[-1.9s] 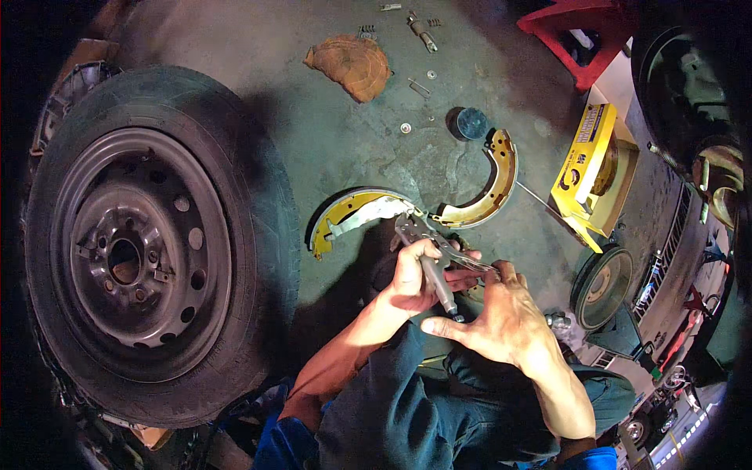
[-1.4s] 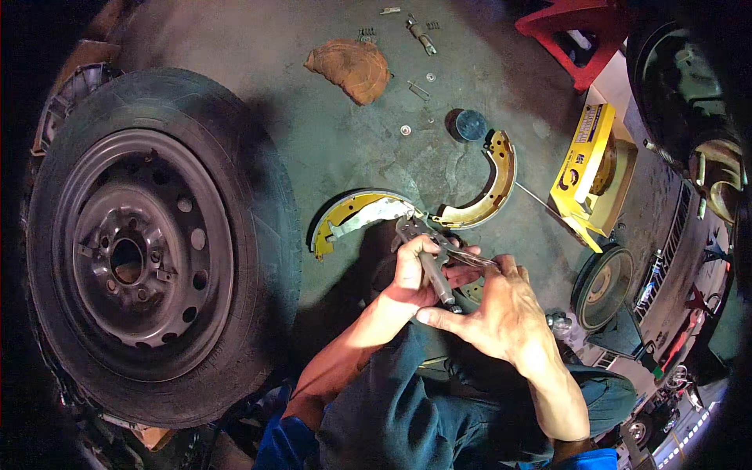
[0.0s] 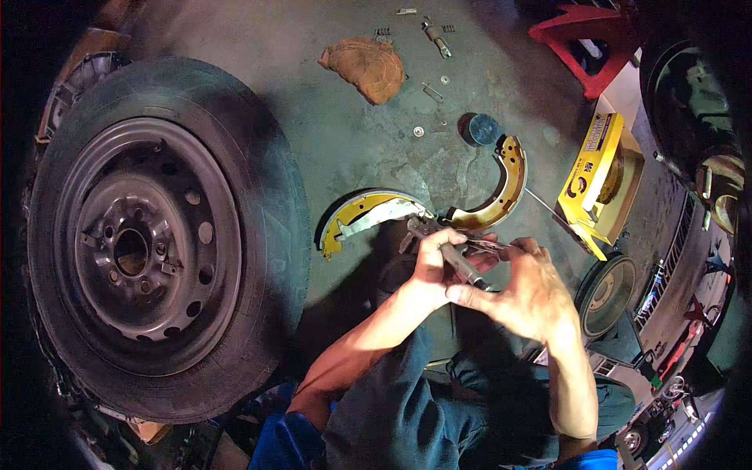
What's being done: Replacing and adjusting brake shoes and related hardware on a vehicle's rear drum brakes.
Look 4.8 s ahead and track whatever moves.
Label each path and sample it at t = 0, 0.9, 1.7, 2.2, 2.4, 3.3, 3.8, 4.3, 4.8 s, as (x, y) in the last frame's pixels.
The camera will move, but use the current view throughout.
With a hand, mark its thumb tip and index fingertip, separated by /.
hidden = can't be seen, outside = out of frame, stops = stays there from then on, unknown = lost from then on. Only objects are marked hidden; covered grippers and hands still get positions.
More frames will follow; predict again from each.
silver locking pliers: (452, 246) (451, 243) (448, 245) (447, 271) (479, 294) (548, 262) stops
yellow brake shoe with silver parking lever: (368, 210) (368, 210) (368, 210) (368, 210) (368, 210) (434, 242) (493, 346) (486, 360) (480, 357)
left hand: (458, 235)/(480, 228) (454, 233)/(475, 227) (452, 230)/(470, 232) (472, 275)/(484, 268) (479, 319)/(470, 284) (506, 278)/(487, 219) (610, 398)/(654, 400) (606, 430)/(649, 422) (599, 429)/(640, 428)
right hand: (457, 301)/(501, 262) (475, 293)/(500, 230) (469, 298)/(491, 276) (474, 346)/(503, 289) (494, 356)/(509, 329) (485, 323)/(495, 242) (516, 465)/(540, 390) outside/(576, 406) outside/(574, 402)

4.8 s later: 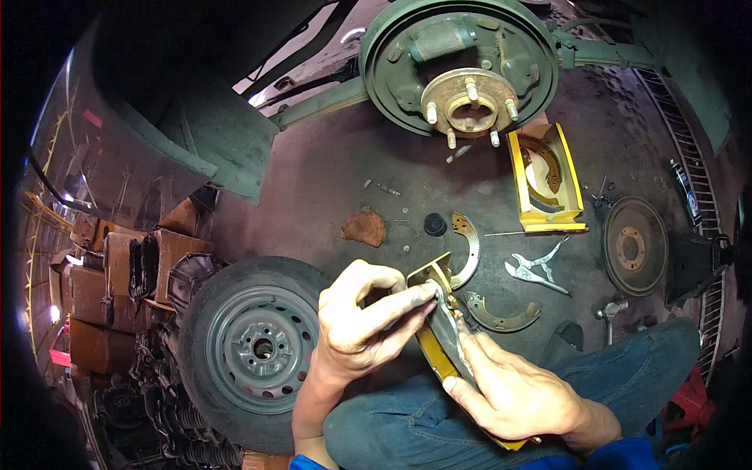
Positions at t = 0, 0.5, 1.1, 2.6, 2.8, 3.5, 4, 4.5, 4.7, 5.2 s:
yellow brake shoe with silver parking lever: (447, 341) (442, 339) (436, 352) (395, 315) (392, 309) (395, 320) (399, 309) stops
black-handled screwdriver: hidden hidden hidden (468, 320) (471, 310) (395, 271) (381, 280) (388, 297) stops
left hand: (424, 306)/(428, 285) (418, 308)/(402, 279) (428, 319)/(403, 283) (400, 293)/(373, 275) (391, 289)/(374, 282) (426, 321)/(418, 304) (396, 287)/(383, 266) (393, 300)/(370, 282) (393, 299)/(370, 283) (396, 302)/(375, 286)
right hand: (453, 384)/(466, 320) (451, 384)/(465, 324) (443, 382)/(446, 327) (469, 338)/(472, 327) (468, 316)/(470, 294) (399, 268)/(400, 232) (376, 281)/(368, 251) (558, 256)/(563, 247) (550, 262)/(555, 250) (610, 302)/(625, 300)

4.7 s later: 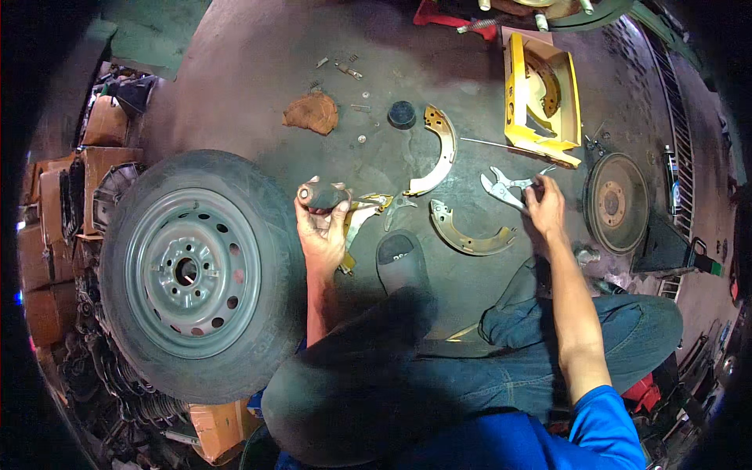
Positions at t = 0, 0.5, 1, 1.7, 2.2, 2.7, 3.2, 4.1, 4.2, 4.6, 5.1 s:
black-handled screwdriver: (338, 199) (348, 200) (343, 198) hidden hidden (331, 222) (336, 221) (337, 221) (338, 220) (319, 221) (296, 221)
ball-peen hammer: (604, 258) (594, 259) (573, 239) (269, 241) (363, 230) (354, 221) (356, 246) (352, 261) (352, 263) (168, 443) (502, 246)
left hand: (346, 201)/(317, 178) (349, 204)/(323, 183) (358, 197)/(338, 183) (357, 213)/(352, 201) (365, 209)/(357, 194) (352, 215)/(337, 204) (360, 215)/(345, 203) (362, 213)/(346, 205) (364, 213)/(347, 204) (371, 223)/(358, 209) (319, 205)/(297, 199)
right hand: (531, 188)/(538, 177) (579, 249)/(594, 252) (570, 243)/(569, 250) (329, 228)/(290, 156) (351, 226)/(356, 189) (371, 188)/(374, 138) (376, 204)/(379, 155) unknown

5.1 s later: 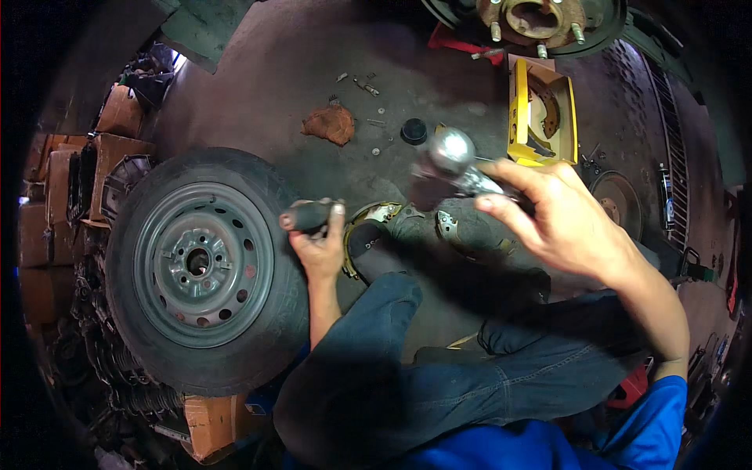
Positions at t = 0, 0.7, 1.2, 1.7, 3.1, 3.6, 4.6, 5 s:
yellow brake shoe with silver parking lever: (363, 223) (363, 223) (360, 225) (341, 235) (358, 214) stops
black-handled screwdriver: (323, 214) (337, 160) (334, 154) stops
ball-peen hammer: (511, 195) (588, 264) (606, 278) (584, 272) (599, 284) stops
small silver adjuster lever: (407, 216) (407, 216) (407, 216) (407, 216) (323, 167) (324, 162) (339, 160) (323, 157)
left hand: (340, 206)/(320, 199) (352, 176)/(348, 164) (395, 216)/(390, 210) (369, 231)/(362, 224) (363, 209)/(361, 208) (368, 202)/(363, 200) (373, 200)/(363, 200) (362, 202)/(360, 202)
right hand: (483, 204)/(487, 186) (566, 273)/(568, 266) (587, 286)/(587, 279) (562, 288)/(561, 284) (378, 219)/(381, 220) (375, 211)/(375, 216) (383, 201)/(387, 203) (381, 195)/(379, 203)

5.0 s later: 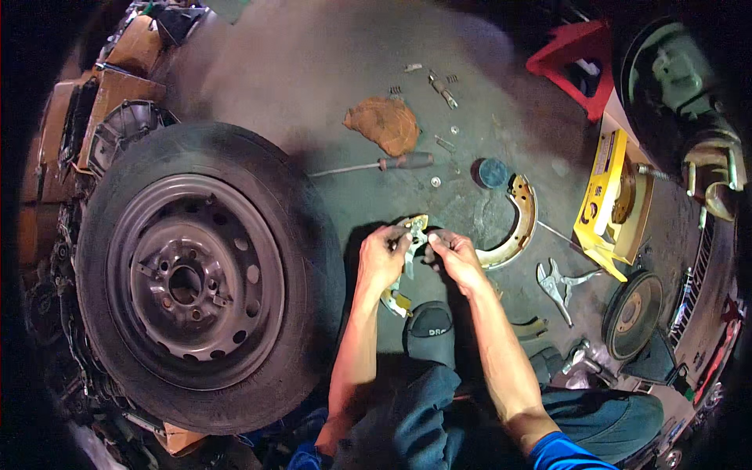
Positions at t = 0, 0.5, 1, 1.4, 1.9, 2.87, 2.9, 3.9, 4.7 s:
small silver adjuster lever: (415, 244) (477, 277) hidden (678, 407) (645, 417) (626, 435) (627, 435) (636, 432) (616, 428)
aerosol spray can: hidden hidden (635, 430) (616, 410) (608, 435) (587, 428) (587, 428) (585, 439) (572, 432)
left hand: (405, 236)/(402, 233) (373, 238)/(376, 243) (720, 267)/(712, 263) (687, 365)/(687, 353) (614, 363)/(611, 358) (593, 386)/(592, 380) (593, 386)/(593, 380) (605, 383)/(602, 381) (579, 383)/(589, 367)
right hand: (430, 234)/(424, 241) (457, 222)/(461, 211) (639, 393)/(637, 390) (618, 399)/(619, 415) (599, 420)/(616, 427) (569, 415)/(595, 412) (570, 415)/(595, 413) (575, 427)/(592, 424) (554, 423)/(580, 416)

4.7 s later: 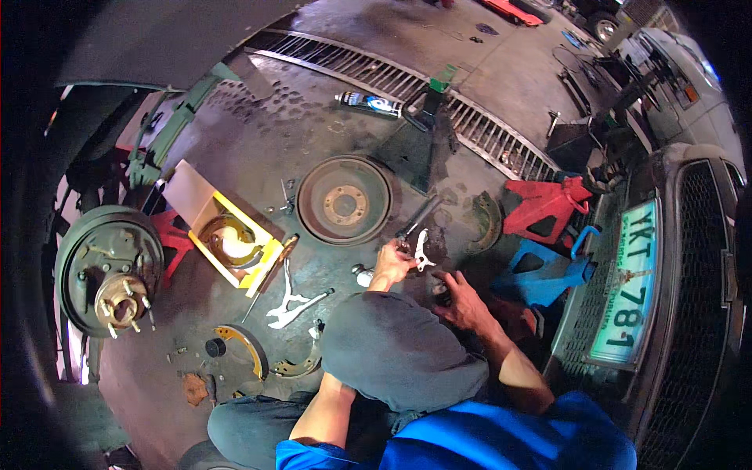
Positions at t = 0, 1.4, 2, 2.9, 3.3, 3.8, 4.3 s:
small silver adjuster lever: (421, 253) (421, 245) (411, 240) (417, 239) (421, 239) (421, 242) hidden
aerosol spray can: (443, 294) (443, 279) (442, 268) (435, 282) (444, 275) (487, 258) (492, 250)
left hand: (418, 261)/(405, 246) (417, 253)/(413, 242) (410, 255)/(406, 238) (413, 248)/(401, 237) (417, 246)/(411, 238) (403, 258)/(404, 252) (275, 363)/(274, 355)
right hand: (439, 308)/(438, 274) (439, 292)/(438, 258) (435, 287)/(435, 251) (429, 294)/(428, 260) (436, 289)/(437, 254) (470, 264)/(489, 236) (476, 254)/(510, 231)

